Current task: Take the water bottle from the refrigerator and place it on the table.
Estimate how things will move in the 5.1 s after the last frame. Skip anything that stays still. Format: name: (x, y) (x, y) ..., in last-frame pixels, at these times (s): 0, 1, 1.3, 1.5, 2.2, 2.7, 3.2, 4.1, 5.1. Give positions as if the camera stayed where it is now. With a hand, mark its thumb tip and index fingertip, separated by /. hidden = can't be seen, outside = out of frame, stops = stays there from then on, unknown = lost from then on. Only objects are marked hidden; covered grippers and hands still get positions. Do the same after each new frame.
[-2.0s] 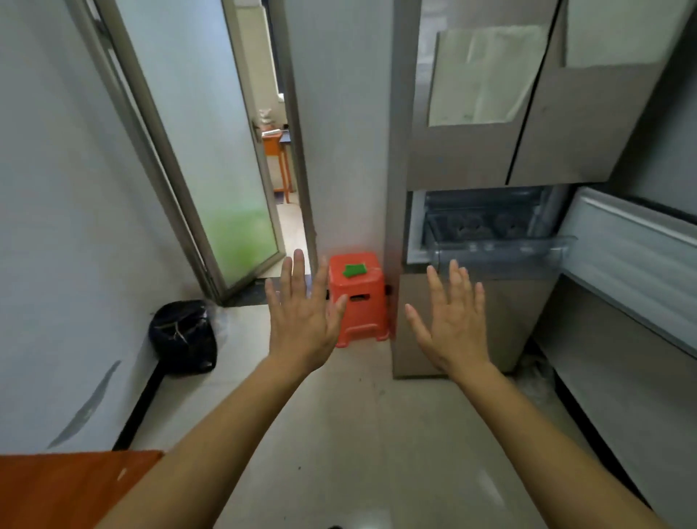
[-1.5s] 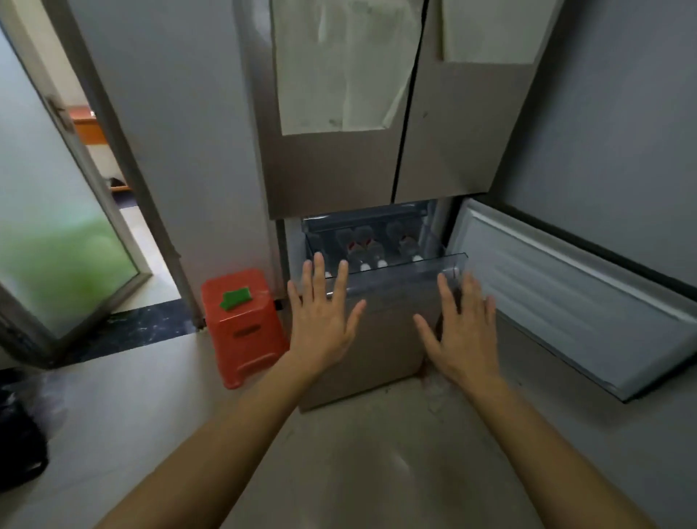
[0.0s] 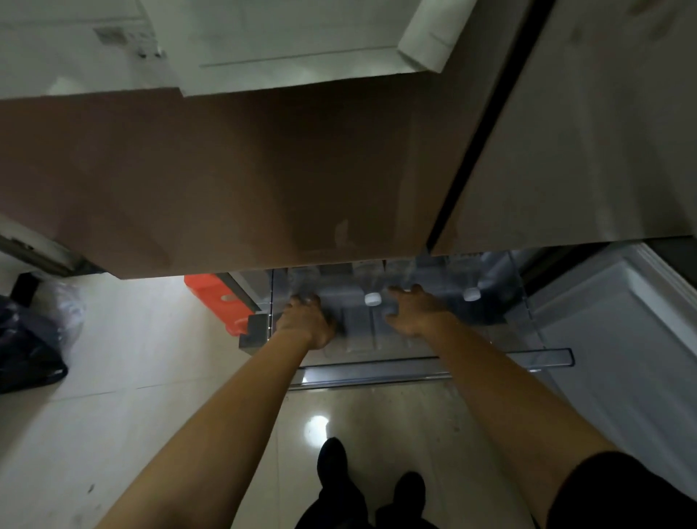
clear water bottle with white cap: (304, 286) (313, 289) (334, 333) (338, 337) (324, 313) (279, 350) hidden hidden hidden
clear water bottle with white cap: (401, 278) (420, 293) (424, 339) (412, 339) (405, 316) (386, 319) outside hidden hidden
left hand: (336, 319)/(314, 297) (298, 314)/(302, 285) (329, 329)/(326, 310) (351, 323)/(335, 302) (342, 327)/(307, 289) (316, 352)/(247, 322) unknown
right hand: (386, 313)/(388, 286) (417, 296)/(418, 287) (420, 323)/(420, 311) (410, 334)/(403, 308) (387, 335)/(412, 287) (376, 347)/(388, 280) outside unknown

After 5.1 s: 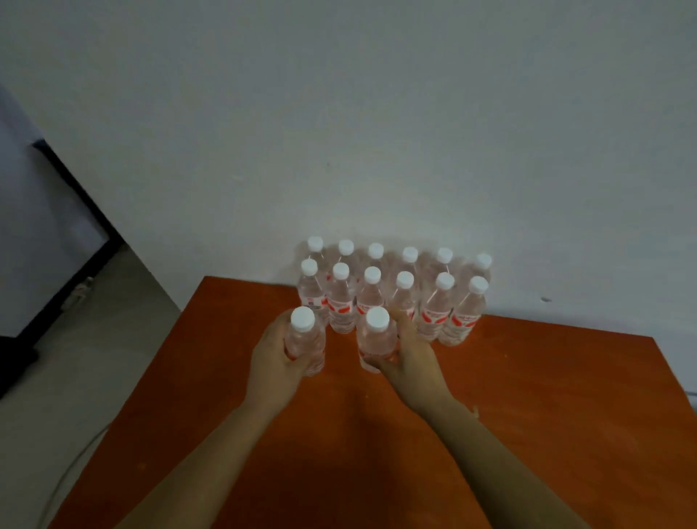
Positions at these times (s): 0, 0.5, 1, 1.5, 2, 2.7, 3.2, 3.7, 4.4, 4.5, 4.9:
clear water bottle with white cap: (306, 341) (305, 316) (299, 308) (324, 356) hidden hidden hidden hidden hidden hidden hidden
clear water bottle with white cap: (376, 340) (337, 321) (346, 324) (346, 324) (346, 324) hidden hidden hidden hidden hidden hidden
left hand: (322, 349)/(302, 311) (315, 324)/(306, 293) (319, 312)/(303, 271) (454, 254)/(436, 202) outside unknown
right hand: (363, 357)/(380, 307) (327, 331)/(341, 298) (338, 333)/(355, 277) (544, 292)/(576, 249) unknown

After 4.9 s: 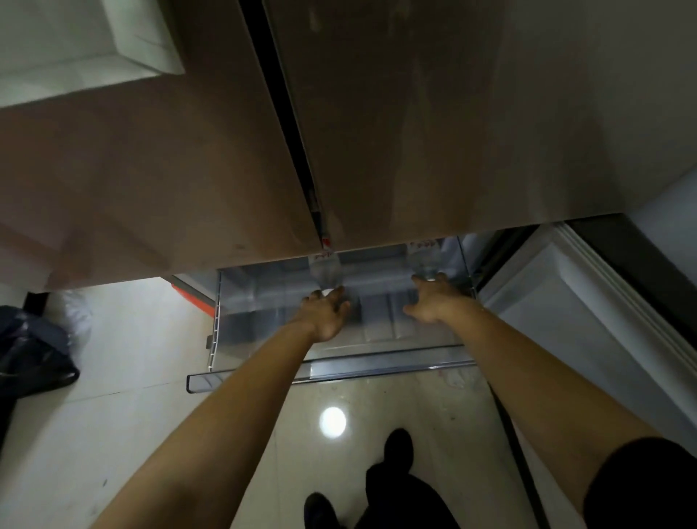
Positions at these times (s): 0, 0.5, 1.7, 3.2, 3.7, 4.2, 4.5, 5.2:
clear water bottle with white cap: (325, 268) (314, 284) (292, 316) (64, 466) hidden hidden hidden hidden
clear water bottle with white cap: (425, 257) (416, 283) (355, 324) (274, 414) outside hidden hidden hidden
left hand: (347, 302)/(340, 285) (335, 341)/(333, 309) (293, 319)/(285, 272) (114, 471)/(34, 409) unknown
right hand: (403, 306)/(414, 273) (384, 336)/(410, 321) (345, 327)/(347, 276) (238, 458)/(273, 365) outside unknown

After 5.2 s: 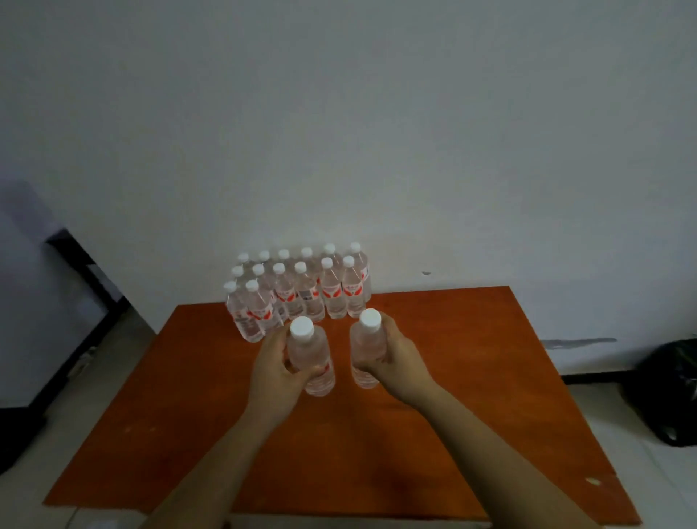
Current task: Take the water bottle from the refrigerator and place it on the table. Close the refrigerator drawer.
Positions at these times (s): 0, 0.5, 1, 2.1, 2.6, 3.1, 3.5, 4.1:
clear water bottle with white cap: (311, 356) (279, 305) (271, 291) hidden (248, 297) hidden hidden hidden
clear water bottle with white cap: (368, 348) (321, 309) (296, 296) (296, 305) (296, 305) hidden hidden hidden
left hand: (327, 368)/(302, 322) (296, 318)/(280, 292) (284, 300)/(279, 285) (297, 267)/(291, 245) (445, 316)/(452, 266) unknown
right hand: (352, 362)/(366, 311) (313, 321)/(325, 287) (290, 305)/(300, 285) (349, 267)/(364, 249) (514, 372)/(580, 352) unknown

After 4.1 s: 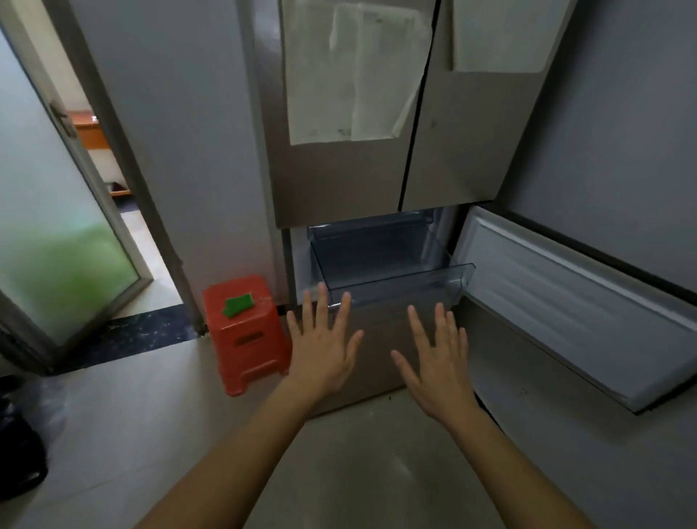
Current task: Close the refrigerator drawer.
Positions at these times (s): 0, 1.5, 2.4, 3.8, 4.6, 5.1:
clear plastic refrigerator drawer: (387, 273) (377, 274) (362, 263) (332, 257) stops
refrigerator compartment door with white lining: (577, 305) (577, 305) (577, 305) (555, 314) (419, 294) (400, 269)
left hand: (360, 328)/(343, 289) (375, 292)/(364, 262) (368, 277)/(353, 246) (614, 284)/(606, 272) (441, 287)/(406, 259) (357, 258)/(354, 246)
right hand: (396, 351)/(417, 308) (410, 279)/(415, 249) (414, 267)/(410, 253) (680, 296)/(660, 304) (437, 268)/(456, 263) (390, 240)/(416, 243)

